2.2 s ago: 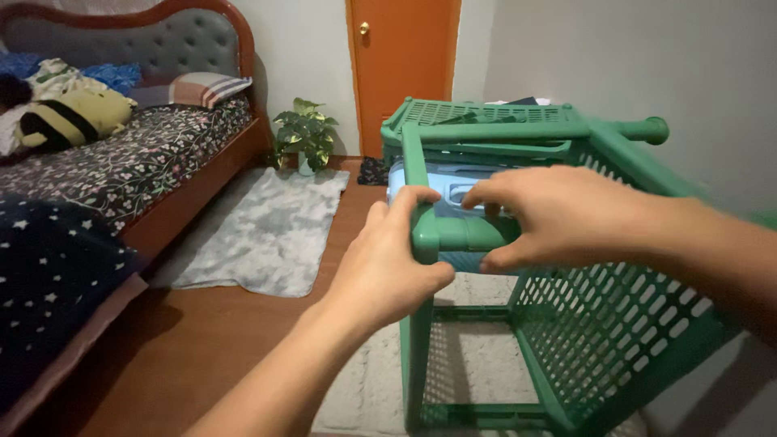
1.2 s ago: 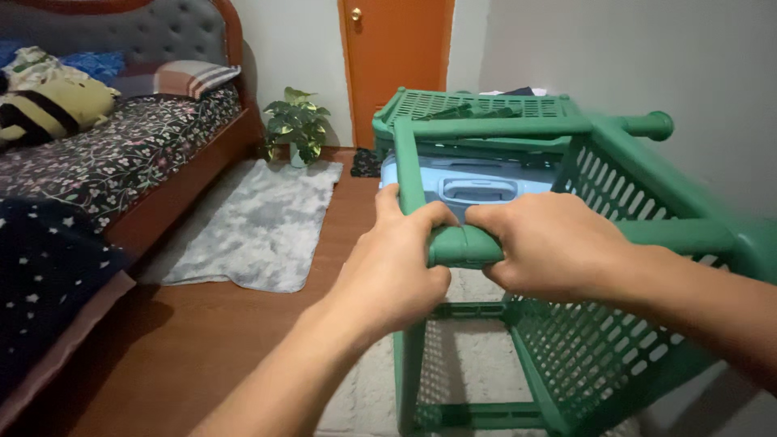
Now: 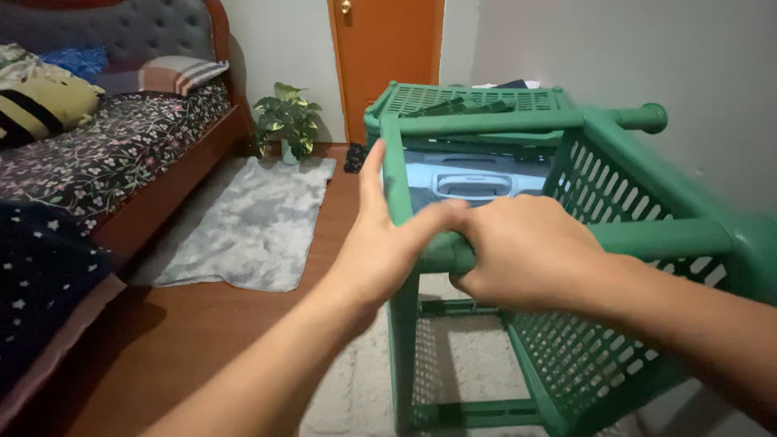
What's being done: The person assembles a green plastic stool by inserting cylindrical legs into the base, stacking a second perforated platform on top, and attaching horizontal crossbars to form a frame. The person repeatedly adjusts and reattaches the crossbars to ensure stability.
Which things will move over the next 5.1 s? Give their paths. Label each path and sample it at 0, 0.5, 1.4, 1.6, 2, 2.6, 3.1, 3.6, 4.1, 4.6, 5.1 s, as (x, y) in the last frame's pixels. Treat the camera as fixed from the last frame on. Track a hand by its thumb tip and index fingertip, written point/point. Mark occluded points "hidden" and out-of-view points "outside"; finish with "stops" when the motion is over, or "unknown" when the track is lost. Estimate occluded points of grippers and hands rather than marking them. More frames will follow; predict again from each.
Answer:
green plastic two-tier rack: (534, 269) (529, 266) (527, 257) (529, 260) (532, 270) (524, 214) (520, 282) (517, 294) (517, 295) (511, 293) (510, 290)
left hand: (452, 226)/(388, 146) (428, 221)/(412, 186) (432, 210)/(399, 184) (432, 216)/(410, 190) (422, 164)/(416, 173) (390, 150)/(389, 107) (394, 240)/(371, 181) (403, 143)/(354, 118) (387, 150)/(367, 126) (385, 156)/(374, 132) (366, 115)/(370, 135)
right hand: (461, 277)/(468, 254) (492, 277)/(506, 266) (519, 277)/(512, 273) (506, 271)/(498, 261) (485, 290)/(495, 276) (495, 301)/(505, 281) (478, 157)/(473, 131) (440, 212)/(424, 172) (446, 211)/(447, 188) (439, 216)/(445, 189) (425, 228)/(432, 188)

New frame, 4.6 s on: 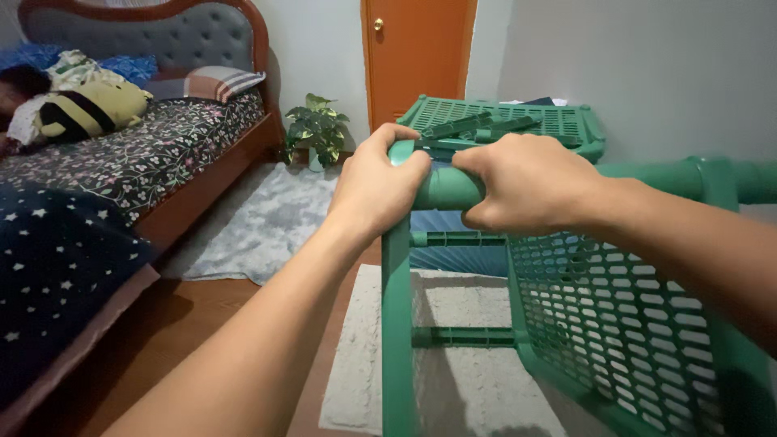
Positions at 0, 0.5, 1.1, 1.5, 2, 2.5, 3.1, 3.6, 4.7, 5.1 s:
green plastic two-tier rack: (540, 301) (540, 299) (534, 305) (529, 303) (535, 291) (549, 226) (532, 268) (526, 300) (498, 270) (478, 283)
left hand: (422, 159)/(410, 136) (407, 119)/(405, 140) (357, 77)/(390, 121) (353, 78)/(438, 135) (360, 79)/(428, 121) (329, 243)/(326, 275) (342, 248)/(348, 243) (377, 269)/(359, 271) (336, 221)/(327, 241) (324, 242)/(312, 265)
right hand: (471, 220)/(478, 194) (457, 230)/(465, 193) (481, 245)/(478, 225) (482, 249)/(468, 210) (476, 217)/(472, 188) (664, 150)/(667, 136) (688, 186)/(676, 197) (681, 258)/(685, 259) (700, 255)/(711, 248) (653, 264)/(665, 255)

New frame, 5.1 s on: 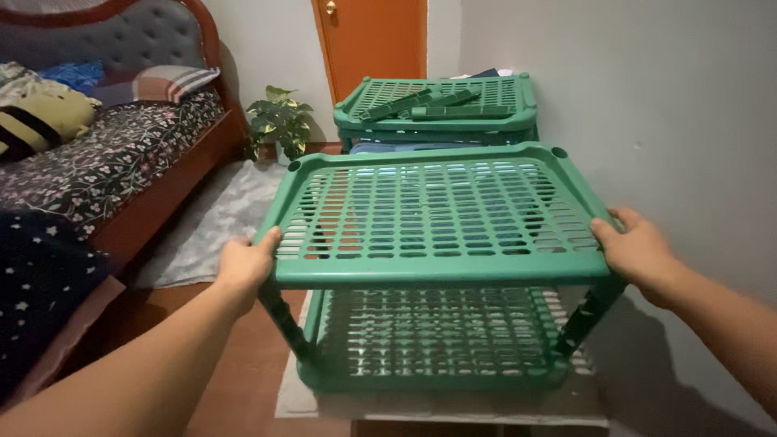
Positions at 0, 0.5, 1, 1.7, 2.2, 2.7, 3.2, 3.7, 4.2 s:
green plastic two-tier rack: (435, 257) (442, 263) (450, 259) stops
bunch of three green plastic legs: (413, 102) (413, 102) (413, 102) (425, 99) (423, 93) (435, 129) (423, 211) (413, 217) (415, 208)
single green plastic leg: (461, 112) (461, 112) (461, 112) (465, 110) (461, 109) (496, 165) (500, 226) (497, 218) (502, 210)
left hand: (277, 233)/(270, 257) (278, 243)/(264, 254) (366, 126)/(340, 82) (426, 109)/(407, 104) (423, 114)/(412, 96) (437, 154)/(413, 154) (420, 201)/(399, 187) (368, 250)/(362, 220) (380, 282)/(380, 249)
right hand: (594, 222)/(609, 212) (604, 237)/(624, 225) (511, 138)/(510, 108) (464, 122)/(463, 105) (468, 120)/(462, 103) (525, 167)/(505, 150) (534, 243)/(497, 221) (491, 260)/(470, 240) (471, 271)/(453, 262)

